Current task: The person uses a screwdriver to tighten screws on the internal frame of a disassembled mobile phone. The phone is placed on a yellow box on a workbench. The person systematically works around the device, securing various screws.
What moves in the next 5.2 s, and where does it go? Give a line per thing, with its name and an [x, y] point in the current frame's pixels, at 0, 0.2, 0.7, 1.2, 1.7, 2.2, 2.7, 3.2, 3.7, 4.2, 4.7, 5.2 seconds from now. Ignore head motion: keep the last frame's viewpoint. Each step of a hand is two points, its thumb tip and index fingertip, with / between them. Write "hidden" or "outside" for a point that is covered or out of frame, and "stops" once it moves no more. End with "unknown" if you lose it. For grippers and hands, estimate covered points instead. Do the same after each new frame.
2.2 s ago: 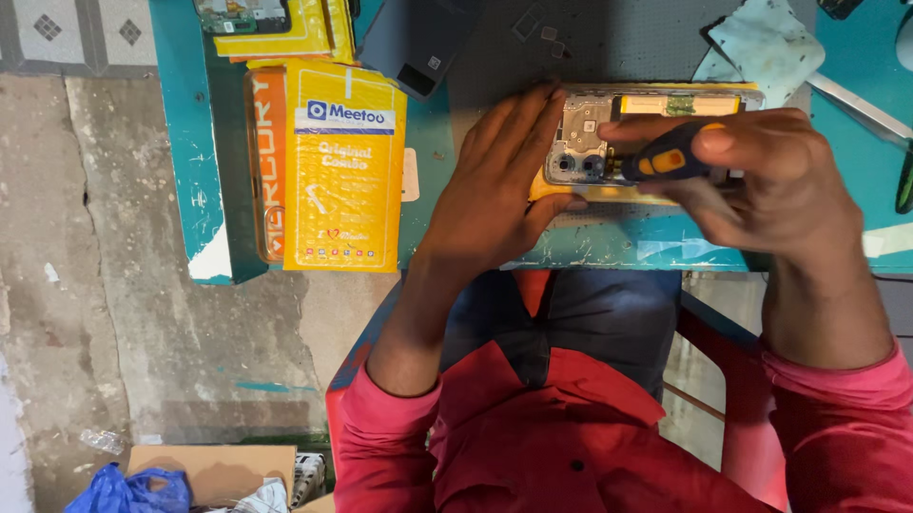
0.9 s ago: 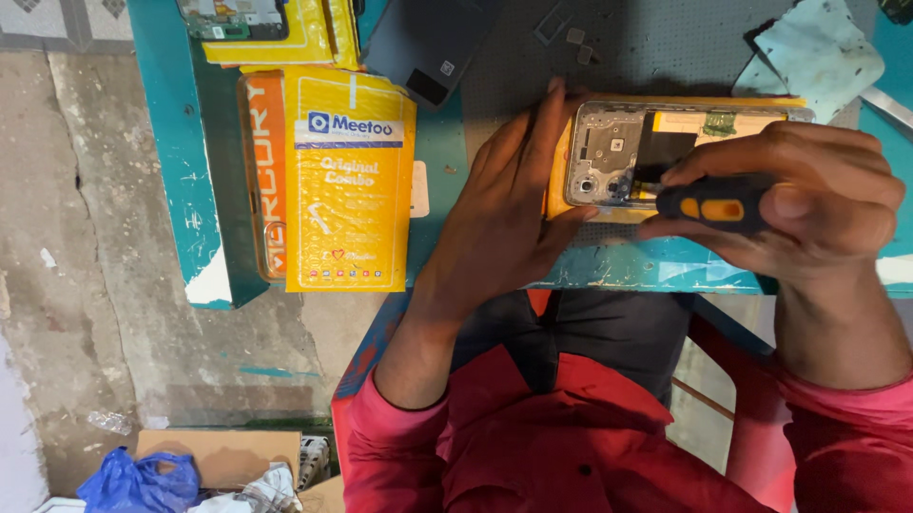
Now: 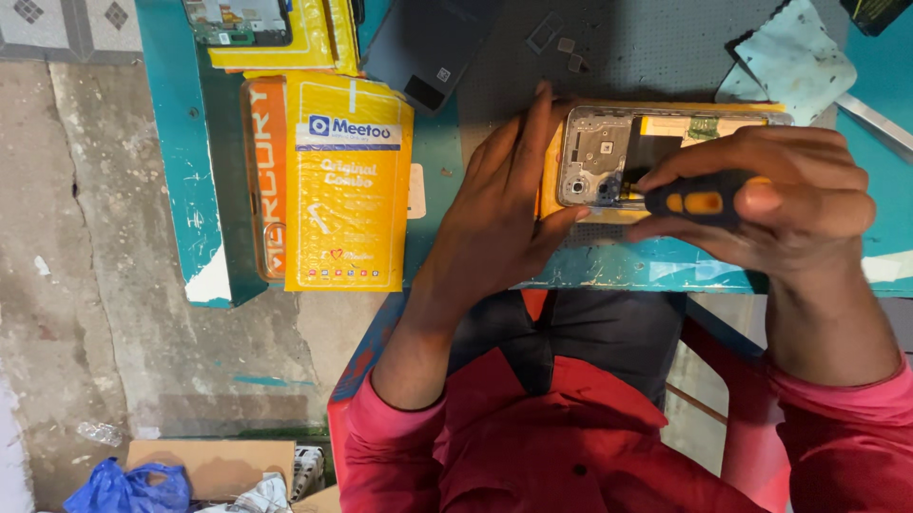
black and orange screwdriver: [696, 197] [692, 198] [666, 218] [696, 228] [832, 239] [881, 236] [856, 232] [852, 241] [762, 291] [740, 296] [730, 299] [732, 226]
left hand: [589, 217]/[543, 89] [589, 220]/[544, 89] [581, 215]/[541, 93] [584, 219]/[542, 97] [586, 226]/[555, 104] [556, 78]/[575, 57] [576, 63]/[585, 61] [592, 92]/[581, 80] [574, 279]/[559, 267] [572, 275]/[560, 264] [578, 275]/[562, 259] [565, 248]/[583, 225]
right hand: [637, 227]/[712, 183] [661, 217]/[699, 175] [622, 248]/[684, 219] [684, 223]/[760, 228] [769, 220]/outside [841, 246]/outside [818, 243]/outside [824, 242]/outside [703, 283]/[862, 287] [686, 292]/[835, 309] [684, 290]/[853, 331] [692, 219]/[873, 236]

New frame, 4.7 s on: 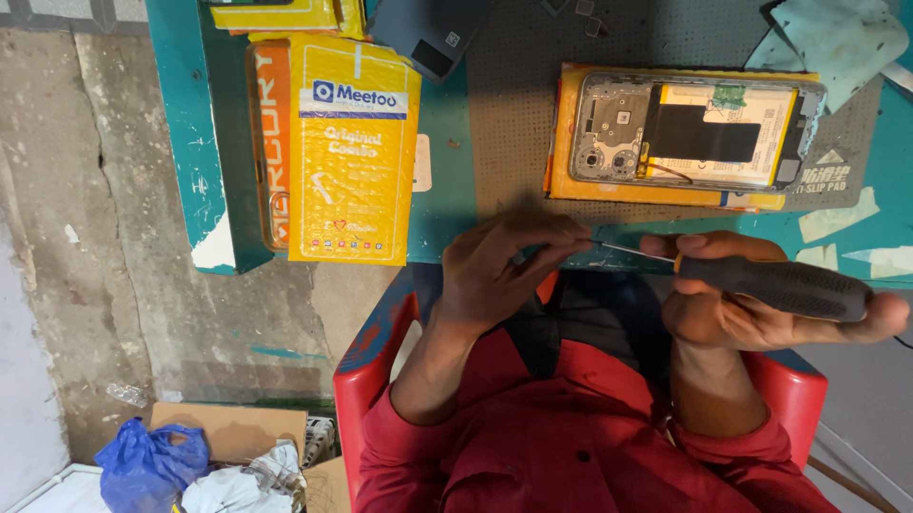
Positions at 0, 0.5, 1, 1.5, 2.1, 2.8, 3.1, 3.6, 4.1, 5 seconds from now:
black and orange screwdriver: [742, 278] [749, 199] [728, 155] [729, 166] [721, 168] [693, 124] [659, 124] [645, 140] [655, 128] [701, 181]
left hand: [583, 248]/[566, 231] [570, 218]/[588, 193] [542, 171]/[581, 126] [557, 169]/[585, 123] [560, 172]/[589, 121] [533, 166]/[566, 108] [528, 163]/[526, 77] [598, 207]/[556, 67] [598, 193]/[557, 76] [602, 186]/[546, 59]
right hand: [695, 268]/[873, 314] [707, 193]/[902, 208] [684, 153]/[873, 165] [700, 152]/[880, 189] [682, 159]/[846, 183] [648, 137]/[766, 84] [622, 168]/[683, 94] [649, 140]/[656, 98] [632, 156]/[670, 109] [740, 183]/[659, 152]

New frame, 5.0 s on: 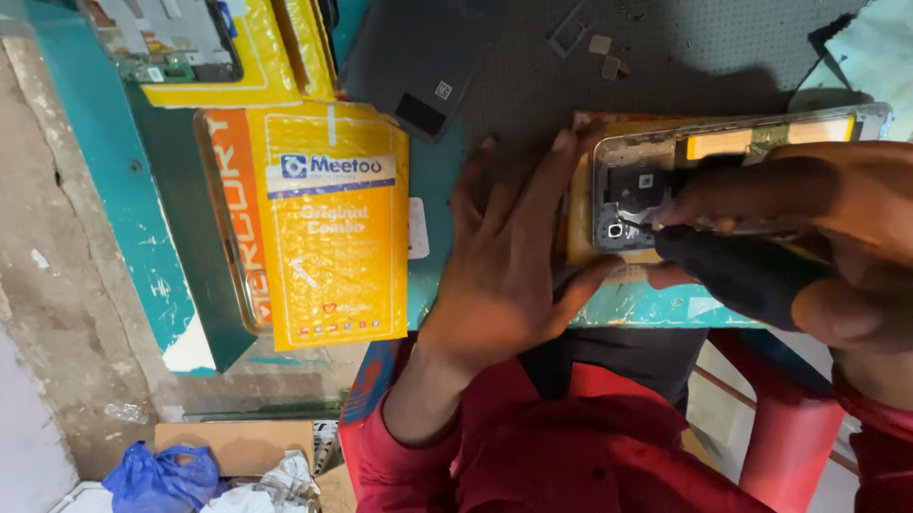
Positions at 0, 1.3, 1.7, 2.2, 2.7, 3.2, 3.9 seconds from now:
black and orange screwdriver: [735, 271] [739, 287] [719, 271] [719, 261] [694, 267] [682, 260] [662, 260]
left hand: [620, 269]/[554, 147] [619, 266]/[555, 153] [620, 278]/[557, 153] [588, 270]/[546, 180] [532, 95]/[557, 48] outside outside
right hand: [789, 301]/[681, 217] [709, 281]/[678, 222] [808, 305]/[666, 213] [671, 282]/[727, 282] [625, 273]/[732, 281] [636, 247]/[736, 266] [617, 256]/[678, 281]

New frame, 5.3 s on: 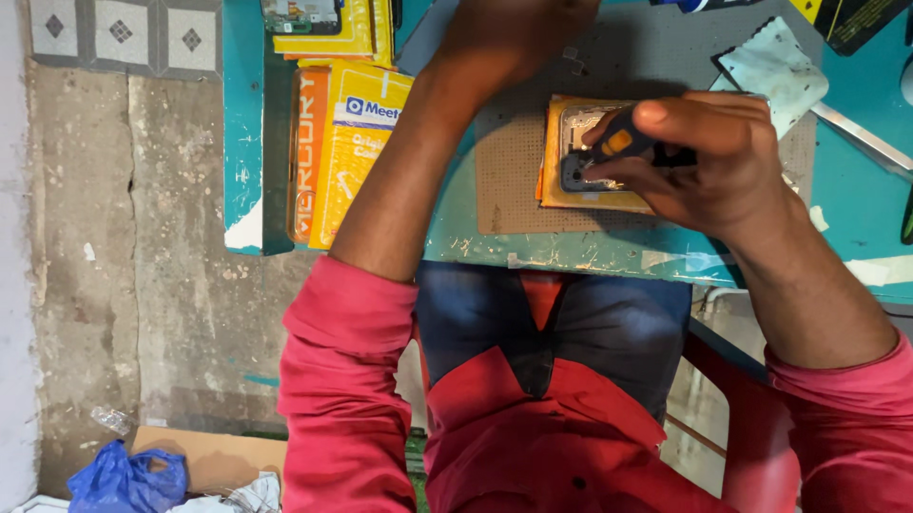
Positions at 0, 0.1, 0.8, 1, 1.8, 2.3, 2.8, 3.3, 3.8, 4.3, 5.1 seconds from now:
black and orange screwdriver: [619, 138] [629, 127] [777, 147] [759, 173] [729, 75] [651, 64] [633, 90] [614, 66] [609, 63] [618, 58] [602, 68]
right hand: [584, 177]/[648, 111] [587, 172]/[656, 99] [675, 157]/[826, 105] [665, 173]/[699, 153] [646, 111]/[840, 27] [602, 100]/[700, 9] [591, 116]/[664, 45] [576, 124]/[634, 30] [593, 105]/[629, 1] [588, 106]/[641, 9] [592, 105]/[625, 19]

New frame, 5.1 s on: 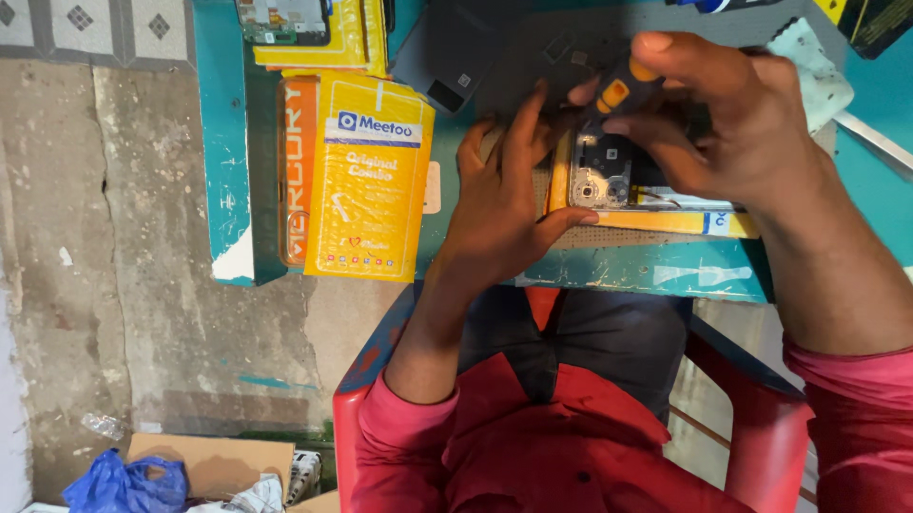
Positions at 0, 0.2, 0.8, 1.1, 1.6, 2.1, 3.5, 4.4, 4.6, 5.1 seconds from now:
black and orange screwdriver: [619, 91] [629, 79] [618, 90] [623, 86] [622, 80] [623, 80] [608, 100] [809, 30] [817, 23] [856, 2]
left hand: [599, 225]/[534, 92] [601, 228]/[536, 94] [597, 226]/[540, 99] [597, 229]/[540, 94] [599, 226]/[542, 95] [597, 228]/[540, 98] [599, 224]/[541, 92] [605, 230]/[556, 98] [609, 234]/[565, 98] [589, 52]/[598, 42]
right hand: [605, 124]/[649, 46] [599, 132]/[656, 35] [610, 125]/[649, 55] [611, 125]/[649, 43] [606, 131]/[645, 39] [600, 132]/[650, 35] [594, 143]/[619, 57] [814, 61]/[800, 48] [873, 58]/[844, 44] outside/[877, 27]

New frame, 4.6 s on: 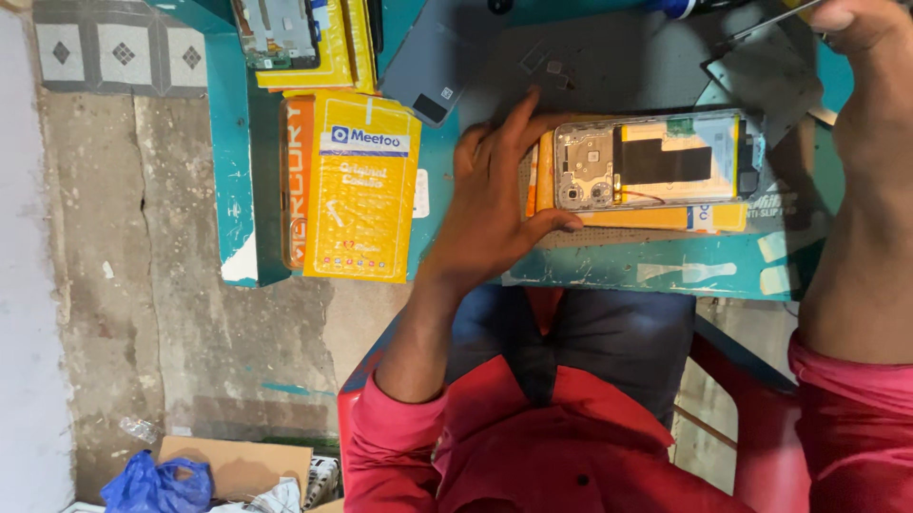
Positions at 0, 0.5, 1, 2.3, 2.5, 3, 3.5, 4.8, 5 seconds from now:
black and orange screwdriver: [785, 17] outside outside [903, 171] [866, 195] [851, 222] [847, 311] [898, 251] outside
opened mobile phone: [655, 161] [655, 161] [655, 161] [655, 161] [645, 180] [660, 172] stops
left hand: [586, 226]/[533, 97] [563, 55]/[571, 45] [549, 46]/[566, 41] [594, 215]/[598, 204] [587, 219]/[587, 213] [593, 240]/[602, 232] [685, 293]/[687, 269] [724, 235]/[771, 192] [692, 198]/[756, 165]
right hand: [841, 48]/[813, 35] [877, 12]/[838, 17] outside [843, 183]/outside [788, 219]/outside [788, 235]/outside [796, 311]/[797, 293] [780, 247]/outside [798, 205]/outside

